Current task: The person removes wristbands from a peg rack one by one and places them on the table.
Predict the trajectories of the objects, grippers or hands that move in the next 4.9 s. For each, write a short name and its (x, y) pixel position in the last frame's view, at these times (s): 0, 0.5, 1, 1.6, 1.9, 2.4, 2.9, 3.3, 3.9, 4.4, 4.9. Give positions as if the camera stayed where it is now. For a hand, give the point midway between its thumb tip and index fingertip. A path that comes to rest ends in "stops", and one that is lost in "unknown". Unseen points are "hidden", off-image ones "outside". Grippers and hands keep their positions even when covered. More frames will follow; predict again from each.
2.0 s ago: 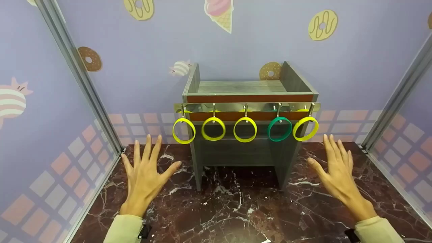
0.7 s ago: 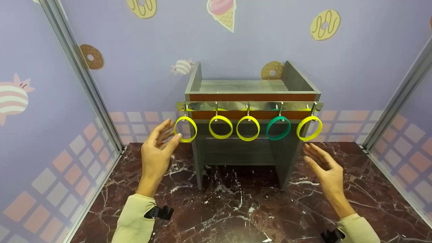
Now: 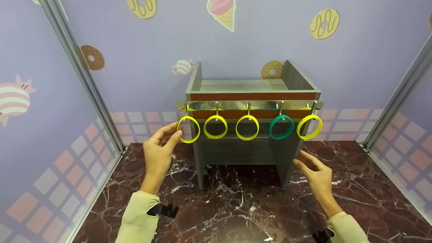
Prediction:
yellow wristband: (188, 129) (189, 128) (190, 125) (178, 140) (177, 153) (181, 174) (186, 184) (188, 188) (187, 189) (188, 191) (191, 191)
left hand: (178, 126) (179, 125) (178, 120) (164, 136) (165, 149) (170, 169) (177, 178) (180, 182) (179, 185) (178, 183) (185, 165)

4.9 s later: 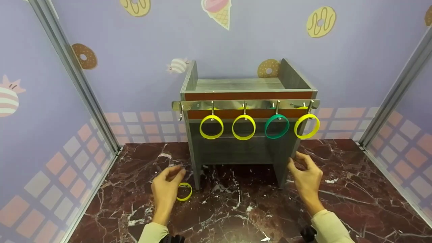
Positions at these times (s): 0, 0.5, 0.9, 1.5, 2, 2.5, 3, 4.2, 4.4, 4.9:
yellow wristband: (211, 127) (211, 127) (211, 127) (211, 127) (215, 126) (212, 125) (205, 128) (176, 151) (172, 155) (166, 165)
left hand: (180, 165) (193, 145) (198, 137) (202, 131) (204, 128) (201, 126) (193, 129) (165, 152) (162, 156) (156, 165)

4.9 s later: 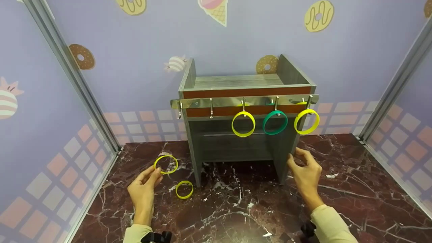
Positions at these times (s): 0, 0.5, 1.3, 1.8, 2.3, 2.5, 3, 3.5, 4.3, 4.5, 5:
yellow wristband: (166, 164) (165, 174) (165, 185) stops
left hand: (156, 164) (155, 173) (155, 183) (156, 187) (160, 175) (167, 167) (183, 157) (191, 155) stops

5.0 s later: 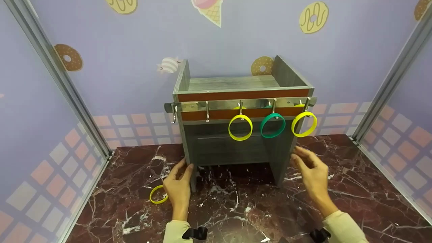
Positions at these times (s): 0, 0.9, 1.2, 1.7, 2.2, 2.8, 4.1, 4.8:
yellow wristband: (304, 124) (305, 125) (304, 124) (303, 124) (305, 134) (300, 154) (296, 185) (292, 189)
right hand: (291, 149) (309, 127) (312, 125) (314, 124) (316, 132) (310, 151) (304, 180) (299, 186)

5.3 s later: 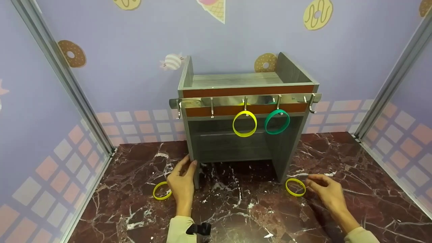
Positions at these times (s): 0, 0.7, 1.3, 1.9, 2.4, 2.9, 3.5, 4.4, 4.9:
teal green wristband: (277, 122) (277, 122) (277, 122) (278, 122) (281, 122) (288, 121) (295, 134) (310, 153) (313, 162)
right hand: (304, 176) (296, 151) (286, 132) (283, 124) (291, 120) (298, 118) (306, 130) (319, 150) (322, 159)

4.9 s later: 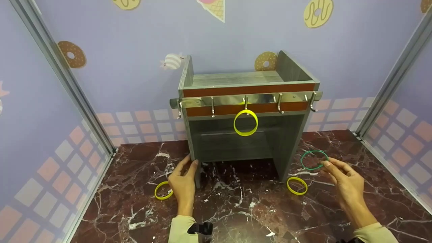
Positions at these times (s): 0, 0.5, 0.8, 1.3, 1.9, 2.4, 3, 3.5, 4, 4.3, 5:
teal green wristband: (315, 161) (315, 170) (313, 176) (316, 180) (317, 182) stops
right hand: (323, 158) (322, 166) (320, 170) (322, 174) (320, 180) (323, 179) (309, 163) (288, 150) (270, 139) (262, 134) (249, 131)

